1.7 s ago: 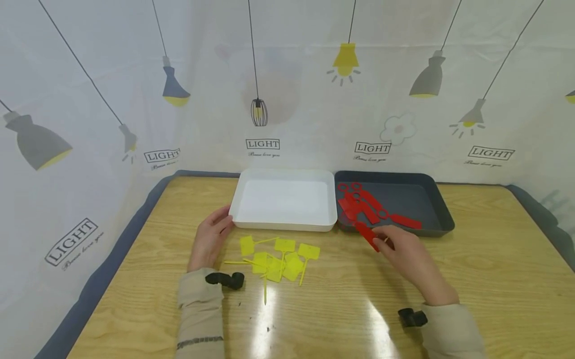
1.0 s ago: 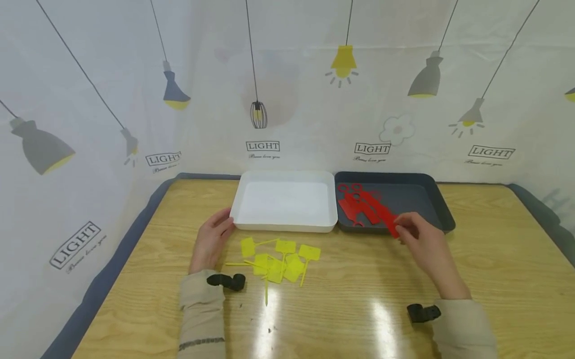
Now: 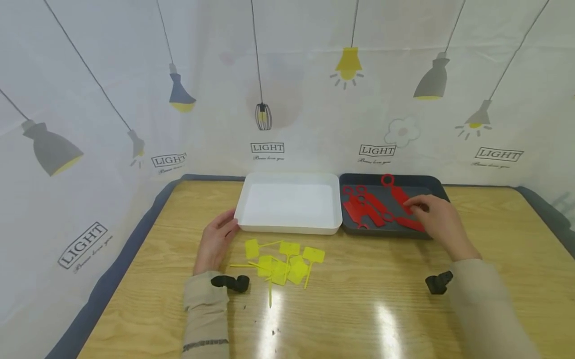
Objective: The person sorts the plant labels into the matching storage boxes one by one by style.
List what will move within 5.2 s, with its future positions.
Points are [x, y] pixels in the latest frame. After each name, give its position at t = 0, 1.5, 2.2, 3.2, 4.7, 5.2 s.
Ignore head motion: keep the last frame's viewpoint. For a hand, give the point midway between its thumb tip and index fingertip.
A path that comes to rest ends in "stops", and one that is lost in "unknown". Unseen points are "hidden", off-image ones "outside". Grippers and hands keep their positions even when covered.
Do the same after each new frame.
red ring-top plant label: [399, 195] [388, 201] stops
right hand: [403, 206] [393, 206] [390, 211] [399, 204] [449, 216] [447, 216]

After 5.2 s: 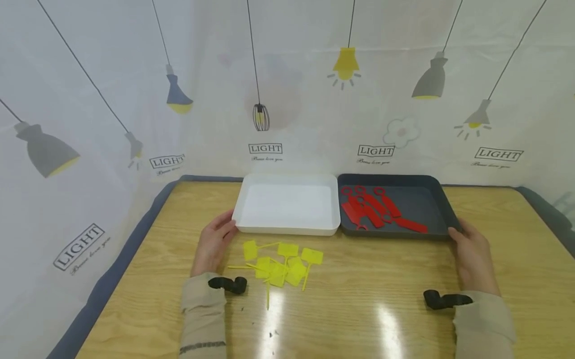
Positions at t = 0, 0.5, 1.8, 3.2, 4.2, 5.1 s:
yellow T-shaped plant label: [276, 270] [276, 270] [276, 270] [278, 266] [280, 241] [257, 203]
left hand: [238, 213] [235, 211] [250, 249] [257, 261] [257, 241] [240, 217]

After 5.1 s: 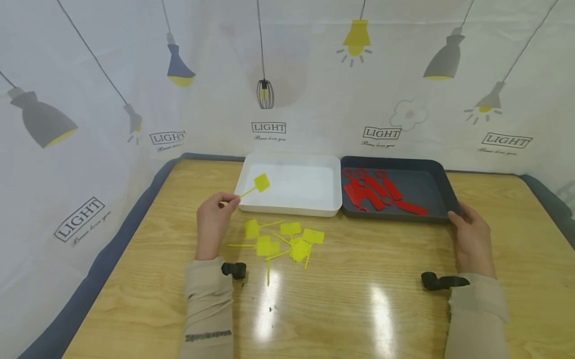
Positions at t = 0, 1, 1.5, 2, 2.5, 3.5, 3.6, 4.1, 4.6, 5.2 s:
yellow T-shaped plant label: [259, 184] [266, 184] [268, 186] [272, 193] [271, 198] stops
left hand: [242, 198] [250, 190] [253, 188] [253, 191] [255, 194] [256, 192] [256, 191] [270, 186] [284, 200] [276, 204]

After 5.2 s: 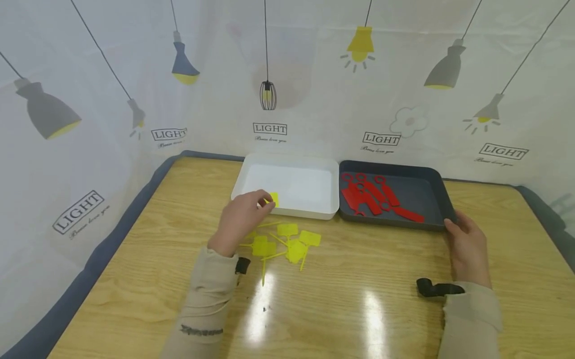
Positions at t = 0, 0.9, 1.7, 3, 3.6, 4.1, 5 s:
yellow T-shaped plant label: [287, 230] [287, 230] [294, 233] hidden hidden hidden [276, 239]
left hand: [275, 204] [292, 227] [293, 231] [293, 241] [290, 238] [293, 238] [284, 234]

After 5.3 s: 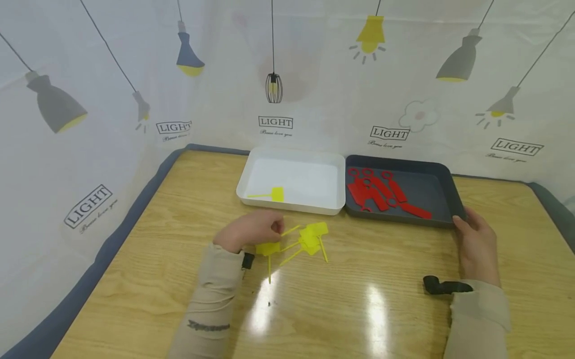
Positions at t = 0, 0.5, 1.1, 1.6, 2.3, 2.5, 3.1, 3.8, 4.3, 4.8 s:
yellow T-shaped plant label: [273, 240] [266, 233] [280, 205] [275, 188] [270, 181] [270, 182] [265, 190] [263, 192] stops
left hand: [279, 231] [278, 216] [287, 192] [280, 175] [275, 171] [274, 172] [271, 178] [271, 180] [284, 179] [307, 195]

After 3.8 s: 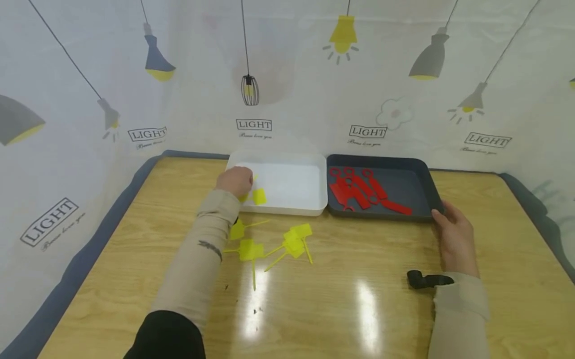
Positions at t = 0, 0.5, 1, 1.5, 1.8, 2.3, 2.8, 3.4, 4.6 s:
left hand: [253, 184] [265, 182] [288, 197] [296, 214] [297, 216] [294, 225] [294, 237] stops

